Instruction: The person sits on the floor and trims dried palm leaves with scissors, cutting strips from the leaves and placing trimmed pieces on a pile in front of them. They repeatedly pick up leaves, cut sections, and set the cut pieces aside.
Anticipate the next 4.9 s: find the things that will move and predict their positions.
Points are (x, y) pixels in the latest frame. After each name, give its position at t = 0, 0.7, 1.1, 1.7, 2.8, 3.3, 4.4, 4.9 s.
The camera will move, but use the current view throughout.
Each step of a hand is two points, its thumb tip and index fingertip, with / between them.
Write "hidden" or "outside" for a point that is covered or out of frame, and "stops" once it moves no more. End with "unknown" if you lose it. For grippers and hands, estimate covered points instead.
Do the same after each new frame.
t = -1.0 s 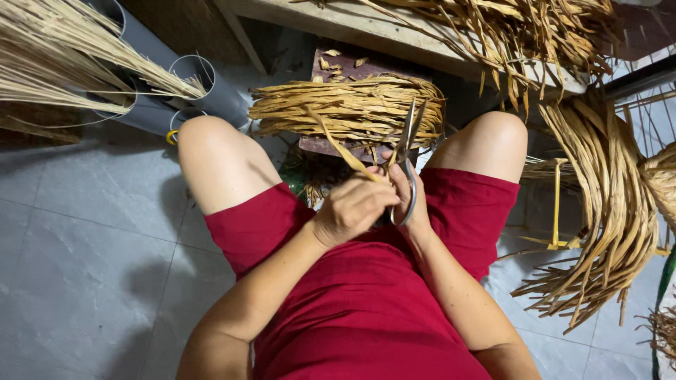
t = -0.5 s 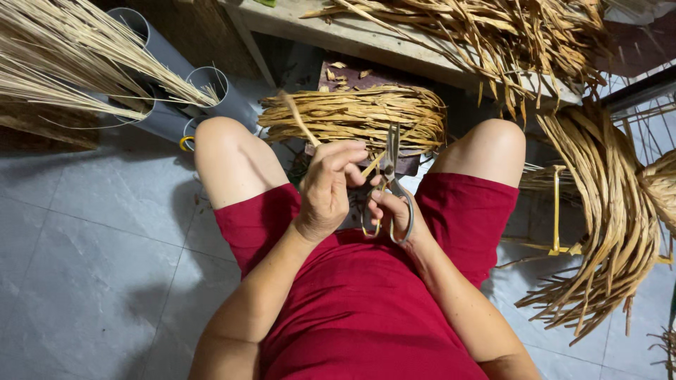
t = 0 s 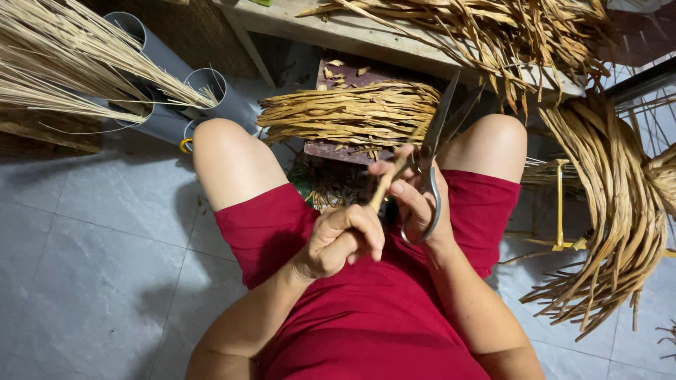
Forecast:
metal scissors with grey handles: (426, 158) (409, 158) (384, 191) (384, 184) (329, 253) (385, 189) (407, 172) (407, 172)
long tan dried leaf strip: (377, 201) (328, 190) (325, 197) (313, 201) (336, 274) (307, 265) (293, 225) outside
left hand: (359, 233)/(370, 242) (339, 173)/(346, 173) (335, 174)/(341, 177) (315, 171)/(325, 174) (329, 162)/(343, 154) (291, 166)/(307, 161) (261, 127)/(257, 117) outside
right hand: (397, 187)/(404, 154) (379, 188)/(391, 151) (371, 223)/(371, 184) (368, 218)/(373, 182) (329, 249)/(321, 231) (373, 209)/(369, 184) (402, 175)/(389, 176) (401, 175)/(390, 175)

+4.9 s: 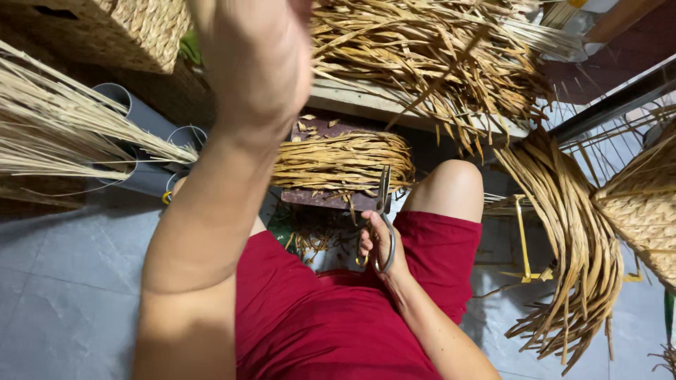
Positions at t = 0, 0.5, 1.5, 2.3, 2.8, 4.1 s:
metal scissors with grey handles: (380, 212) (383, 213) (385, 220) (392, 219) (376, 211) (347, 238)
brownish dried leaf strip: hidden hidden hidden (299, 155) (340, 194) (313, 237)
left hand: outside outside (291, 146)/(293, 143) (308, 165)/(310, 162) (307, 223)/(288, 194) (306, 239)/(313, 232)
right hand: (374, 216)/(365, 216) (377, 217)/(367, 217) (375, 222)/(369, 224) (368, 221)/(384, 202) (350, 233)/(361, 209) (331, 274)/(340, 227)

